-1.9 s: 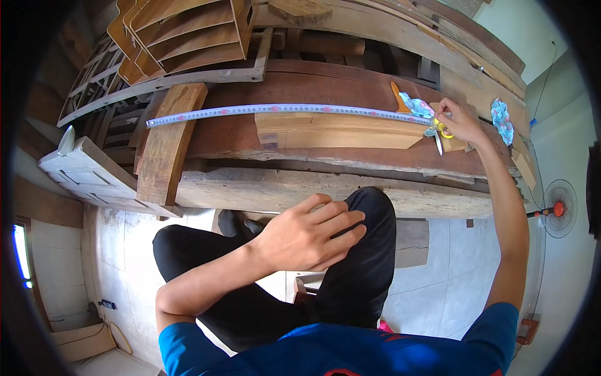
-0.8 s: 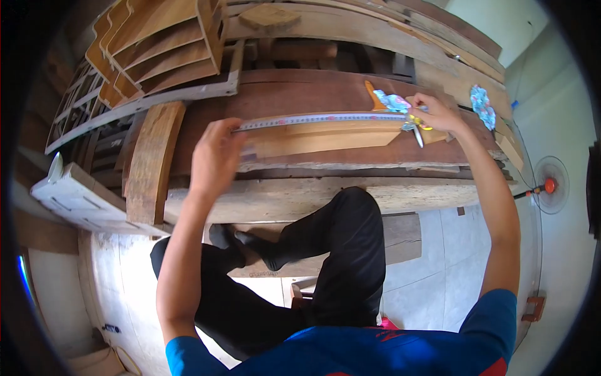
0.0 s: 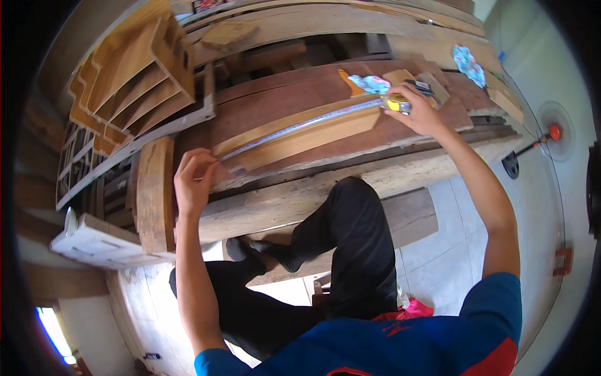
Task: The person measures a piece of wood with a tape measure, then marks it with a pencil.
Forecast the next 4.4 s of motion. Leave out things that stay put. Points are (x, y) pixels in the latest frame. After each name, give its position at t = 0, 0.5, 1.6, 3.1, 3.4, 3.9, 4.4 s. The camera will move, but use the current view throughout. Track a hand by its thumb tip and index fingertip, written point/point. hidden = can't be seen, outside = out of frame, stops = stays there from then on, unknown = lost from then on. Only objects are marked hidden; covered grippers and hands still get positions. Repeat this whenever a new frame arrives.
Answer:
yellow tape measure: (397, 103) (399, 107) (391, 117) (446, 109) (444, 113) (439, 120) (439, 120)
left hand: (214, 166)/(212, 161) (198, 169)/(196, 165) (216, 161)/(206, 146) (294, 147)/(286, 117) (291, 138)/(284, 109) (291, 136)/(282, 109) (245, 131)/(240, 121)
right hand: (389, 113)/(390, 95) (388, 116)/(391, 98) (381, 128)/(387, 110) (440, 110)/(447, 105) (424, 121)/(431, 115) (394, 110)/(401, 101) (413, 116)/(416, 117)

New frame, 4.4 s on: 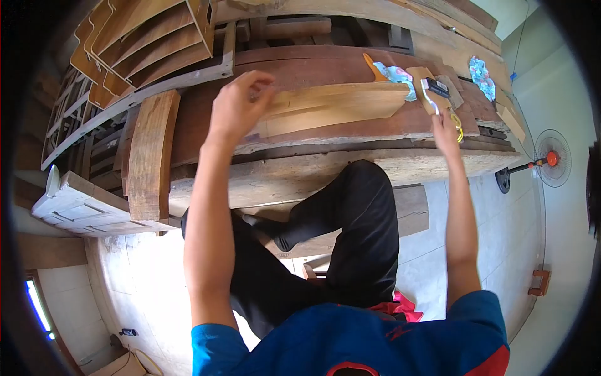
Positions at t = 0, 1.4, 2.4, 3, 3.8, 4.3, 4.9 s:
white and purple toothbrush: (431, 100) (288, 128) (386, 99) (338, 106) (332, 113) (339, 107) (299, 104)
left hand: (275, 92)/(268, 81) (238, 117)/(239, 99) (243, 122)/(241, 100) (245, 123)/(240, 100) (242, 125)/(242, 107) (240, 112)/(238, 101) (240, 116)/(239, 103)
right hand: (433, 113)/(433, 114) (296, 147)/(301, 151) (384, 116)/(383, 123) (349, 120)/(349, 125) (337, 134)/(338, 138) (342, 125)/(345, 135) (312, 116)/(319, 124)

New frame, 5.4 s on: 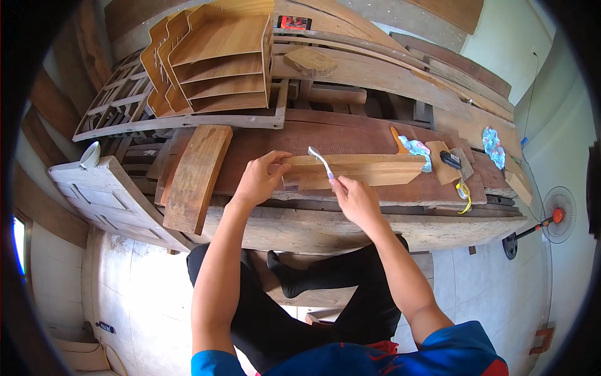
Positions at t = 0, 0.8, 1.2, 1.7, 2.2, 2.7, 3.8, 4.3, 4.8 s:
white and purple toothbrush: (325, 165) (345, 166) (353, 176) (335, 161) (336, 163) (340, 171) (420, 171) (399, 173) (369, 178)
left hand: (287, 165)/(287, 154) (298, 161)/(295, 154) (299, 162)/(298, 149) (293, 162)/(290, 151) (291, 163)/(288, 154) (293, 163)/(291, 154) (297, 170)/(292, 155) stops
right hand: (333, 180)/(337, 188) (356, 177)/(358, 183) (370, 181)/(369, 183) (348, 175)/(347, 179) (344, 180)/(345, 184) (356, 185)/(359, 190) (419, 186)/(419, 191) (404, 192)/(405, 198) (386, 194)/(386, 197)

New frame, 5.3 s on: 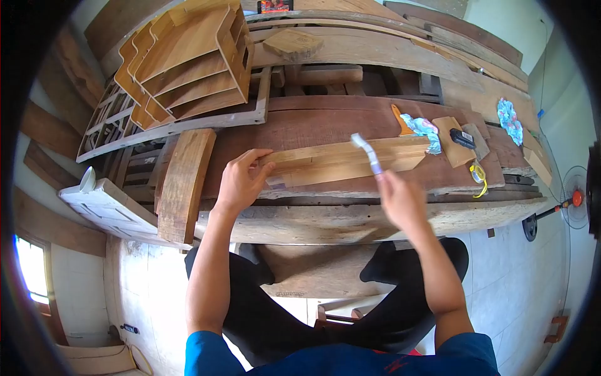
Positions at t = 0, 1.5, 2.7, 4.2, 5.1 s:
long light wood piece with angled end: (345, 161) (357, 162) stops
white and purple toothbrush: (371, 156) (342, 175) (339, 161) (310, 163) (308, 171)
left hand: (272, 165)/(269, 152) (285, 168)/(283, 155) (276, 176)/(271, 157) (277, 177)/(275, 157) (280, 177)/(280, 144)
right hand: (381, 177)/(383, 182) (356, 196)/(361, 199) (349, 180)/(352, 183) (322, 183)/(329, 187) (321, 191)/(328, 196)

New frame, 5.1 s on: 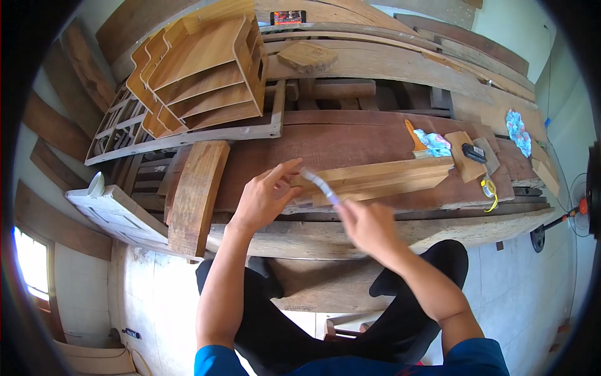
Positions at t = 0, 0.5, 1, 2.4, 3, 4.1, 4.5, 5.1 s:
long light wood piece with angled end: (374, 180) (372, 180) (371, 181) (375, 182) (379, 179) (357, 174) (351, 173) (351, 173)
white and purple toothbrush: (325, 188) (346, 179) (362, 178) (388, 178) (378, 179) (385, 168) (398, 161) (350, 186)
left hand: (297, 193)/(297, 160) (300, 188)/(301, 161) (301, 185)/(302, 163) (302, 186)/(304, 167) (330, 181)/(325, 162) (297, 189)/(281, 176) (304, 195)/(285, 181) (294, 197)/(287, 181)
right hand: (338, 208)/(345, 213) (356, 197)/(363, 205) (371, 196)/(378, 202) (396, 194)/(400, 207) (389, 200)/(394, 207) (393, 189)/(396, 195) (405, 178)/(407, 190) (365, 209)/(370, 213)

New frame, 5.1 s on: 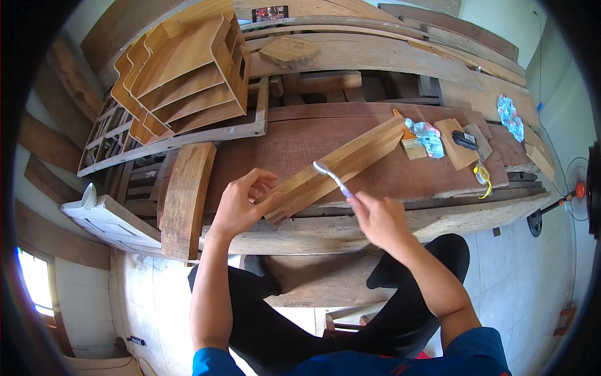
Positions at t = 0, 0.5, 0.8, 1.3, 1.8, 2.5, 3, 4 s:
white and purple toothbrush: (336, 180) (364, 157) (333, 179) (321, 190) (352, 163) (349, 170) (327, 192) (397, 141)
left hand: (279, 195)/(272, 179) (281, 198)/(276, 181) (280, 199)/(273, 180) (281, 197)/(277, 182) (280, 198)/(275, 184) (281, 198)/(275, 185) (284, 196)/(277, 185) (289, 193)/(286, 177)
right hand: (352, 203)/(358, 206) (377, 178)/(379, 183) (348, 203)/(354, 206) (345, 204)/(347, 202) (362, 186)/(366, 186) (361, 194)/(362, 194) (350, 207)/(357, 216) (398, 156)/(402, 171)

